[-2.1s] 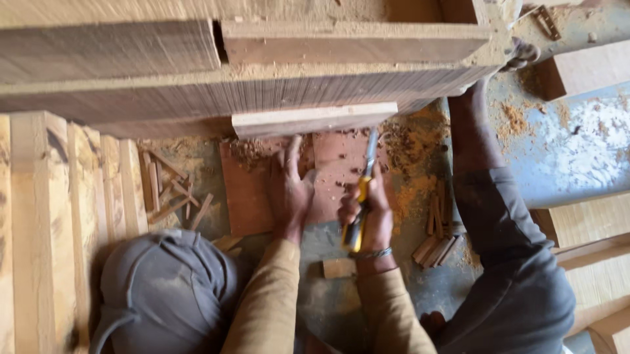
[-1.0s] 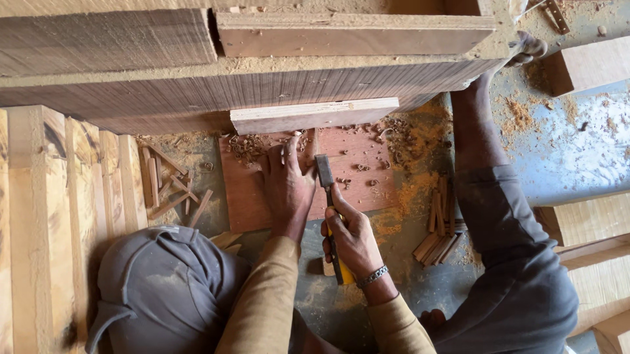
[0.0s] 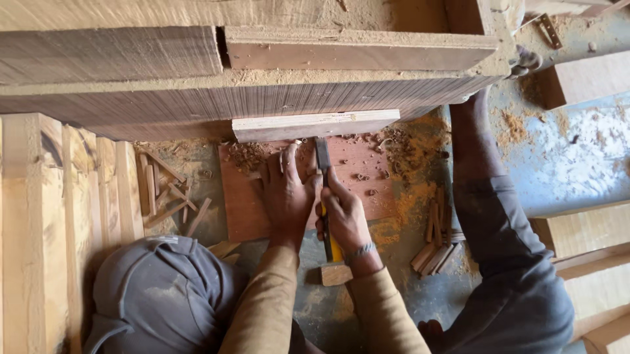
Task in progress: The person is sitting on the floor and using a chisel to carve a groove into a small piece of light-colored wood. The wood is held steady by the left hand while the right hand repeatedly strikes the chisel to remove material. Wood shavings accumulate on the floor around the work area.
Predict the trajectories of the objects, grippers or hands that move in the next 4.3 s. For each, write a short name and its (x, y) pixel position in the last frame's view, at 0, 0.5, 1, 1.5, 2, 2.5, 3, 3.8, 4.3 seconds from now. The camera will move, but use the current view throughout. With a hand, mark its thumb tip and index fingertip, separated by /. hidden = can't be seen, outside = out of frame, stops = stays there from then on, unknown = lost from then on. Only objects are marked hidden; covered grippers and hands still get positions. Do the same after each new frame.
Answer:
chisel with yellow and black handle: (328, 200) (338, 209) (360, 242) (349, 243) (341, 242) (341, 241) (332, 241) (352, 222) (342, 242)
left hand: (317, 171)/(291, 142) (323, 176)/(299, 149) (323, 174)/(308, 174) (326, 179)/(301, 156) (322, 175)/(298, 148) (323, 174)/(299, 148) (316, 173)/(297, 144) (331, 182)/(294, 144) (322, 178)/(296, 141)
right hand: (323, 192)/(324, 169) (338, 193)/(335, 174) (362, 241)/(363, 209) (348, 242)/(350, 210) (342, 241)/(341, 210) (341, 238)/(340, 209) (330, 238)/(335, 209) (352, 217)/(354, 190) (341, 236)/(340, 208)

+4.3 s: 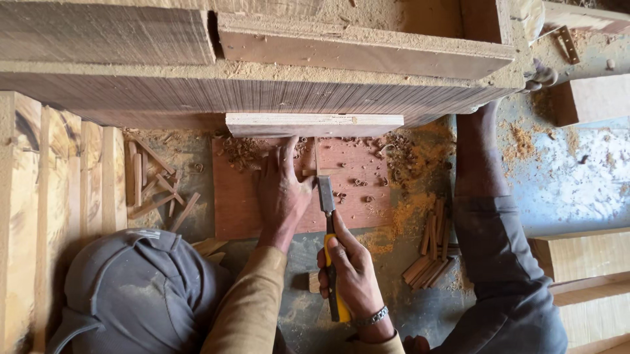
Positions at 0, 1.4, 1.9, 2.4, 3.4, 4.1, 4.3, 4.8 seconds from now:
chisel with yellow and black handle: (332, 245) (319, 222) (320, 231) (317, 199) (367, 253) (327, 241) (322, 236) (315, 230)
left hand: (318, 175)/(294, 134) (318, 175)/(292, 135) (318, 177)/(292, 137) (317, 178)/(292, 138) (313, 172)/(301, 167) (308, 174)/(290, 148) (312, 171)/(285, 142) (312, 168)/(286, 139)
right hand: (331, 239)/(334, 209) (321, 213)/(325, 188) (318, 215)/(322, 190) (318, 197)/(320, 172) (372, 246)/(379, 215) (324, 236)/(329, 204) (317, 228)/(324, 198) (313, 218)/(322, 190)

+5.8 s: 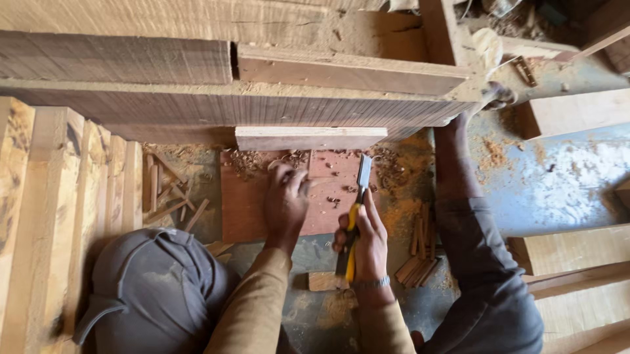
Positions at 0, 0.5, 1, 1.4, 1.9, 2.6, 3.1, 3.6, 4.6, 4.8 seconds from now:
chisel with yellow and black handle: (354, 216) (342, 246) (334, 242) (326, 231) (319, 204) (323, 208) (327, 211) (325, 203) (371, 276) (368, 271)
small thin wood strip: (308, 164) (310, 168) (310, 168) (308, 166) (306, 165) (306, 169) (306, 172) (309, 169) (336, 202) (330, 203)
left hand: (313, 180)/(302, 173) (319, 188)/(294, 173) (316, 187)/(296, 164) (314, 185)/(293, 159) (315, 183)/(292, 160) (314, 180)/(292, 157) (317, 184)/(290, 155) (316, 183)/(292, 154) (321, 183)/(325, 179) (320, 186)/(326, 173)
right hand: (361, 210)/(364, 187) (341, 238)/(346, 211) (333, 236)/(334, 211) (322, 224)/(327, 200) (316, 196)/(319, 175) (319, 195)/(319, 178) (323, 198)/(324, 178) (323, 193)/(323, 176) (365, 269)/(369, 240) (362, 267)/(367, 237)

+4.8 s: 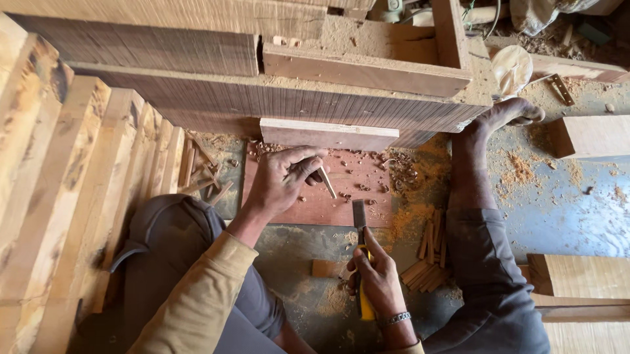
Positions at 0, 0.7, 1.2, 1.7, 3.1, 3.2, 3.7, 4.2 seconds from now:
chisel with yellow and black handle: (363, 258) (360, 255) (366, 254) (372, 268) (359, 262) (358, 260) (358, 260) (348, 253)
small thin wood strip: (326, 181) (284, 152) hidden hidden hidden hidden hidden hidden
left hand: (318, 164)/(325, 155) (297, 143)/(302, 139) (211, 165)/(214, 163) (208, 170)/(205, 165) (214, 176)/(205, 168) (211, 175)/(204, 166) (251, 193)/(248, 189) (248, 194)/(250, 190)
right hand: (356, 251)/(366, 227) (348, 253)/(363, 226) (360, 251)/(372, 223) (366, 263)/(379, 235) (352, 253)/(364, 229) (351, 252)/(364, 230) (353, 253)/(363, 233) (342, 253)/(352, 231)

